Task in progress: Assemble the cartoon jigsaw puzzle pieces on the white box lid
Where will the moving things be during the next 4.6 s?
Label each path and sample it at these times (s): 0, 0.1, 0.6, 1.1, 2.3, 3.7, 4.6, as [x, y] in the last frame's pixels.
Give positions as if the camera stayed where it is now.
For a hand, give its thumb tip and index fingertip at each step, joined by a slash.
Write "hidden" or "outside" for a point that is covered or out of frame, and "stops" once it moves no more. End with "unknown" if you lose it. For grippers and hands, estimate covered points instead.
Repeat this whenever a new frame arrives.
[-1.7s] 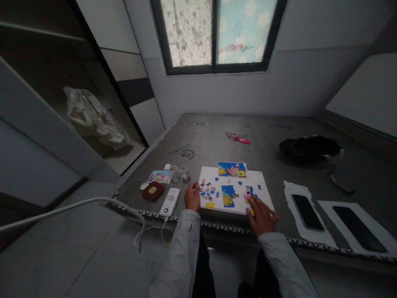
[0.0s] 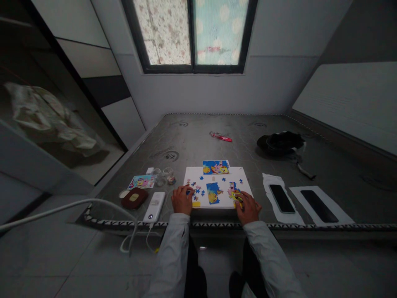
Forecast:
small jigsaw piece: [192, 191] [192, 192] [231, 199] [231, 198] [232, 198] hidden hidden
left hand: [192, 191]/[192, 190] [191, 191]/[191, 190] [229, 203]/[231, 199] [230, 201]/[229, 197] [231, 203]/[231, 201] [207, 193]/[209, 190] [194, 193]/[192, 191]

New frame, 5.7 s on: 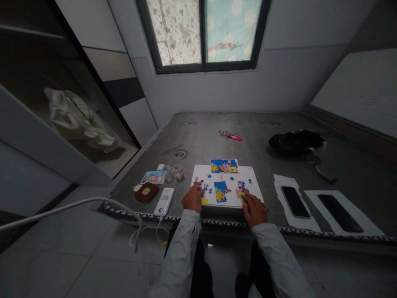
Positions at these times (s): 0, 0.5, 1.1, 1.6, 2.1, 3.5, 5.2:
small jigsaw piece: [202, 190] [236, 196] [235, 194] [236, 197] [238, 197] [238, 197] hidden
left hand: [202, 191]/[202, 186] [233, 197]/[235, 195] [235, 198]/[235, 194] [236, 201]/[236, 197] [238, 201]/[236, 199] [238, 202]/[239, 198] unknown
right hand: [245, 203]/[241, 196] [247, 201]/[242, 194] [246, 202]/[241, 195] [246, 202]/[242, 195] [246, 202]/[241, 195] [247, 203]/[240, 196] [263, 225]/[256, 218]

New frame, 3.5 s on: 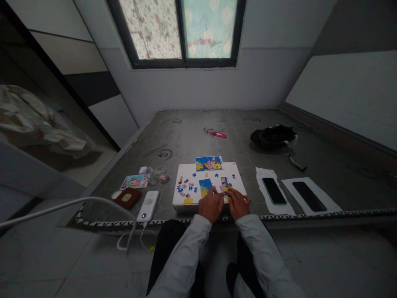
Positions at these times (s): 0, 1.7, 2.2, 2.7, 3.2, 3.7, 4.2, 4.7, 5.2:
right hand: [231, 198]/[225, 192] [245, 217]/[240, 212] [242, 223]/[236, 219] [242, 220]/[237, 215] [231, 209]/[227, 198] stops

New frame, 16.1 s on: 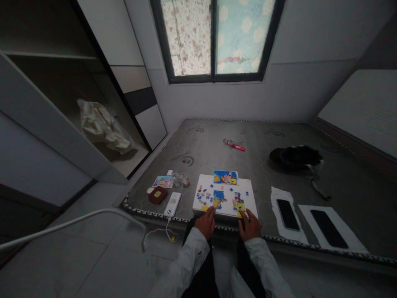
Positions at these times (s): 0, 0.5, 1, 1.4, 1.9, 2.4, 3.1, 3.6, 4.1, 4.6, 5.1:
left hand: [213, 220]/[216, 209] [213, 220]/[216, 209] [208, 215]/[209, 206] [209, 207]/[208, 202] [206, 199]/[206, 195] [210, 195]/[207, 193] [209, 195]/[208, 192] [209, 196]/[209, 195] [200, 189]/[200, 188] [199, 190]/[199, 188] [197, 193]/[199, 191]

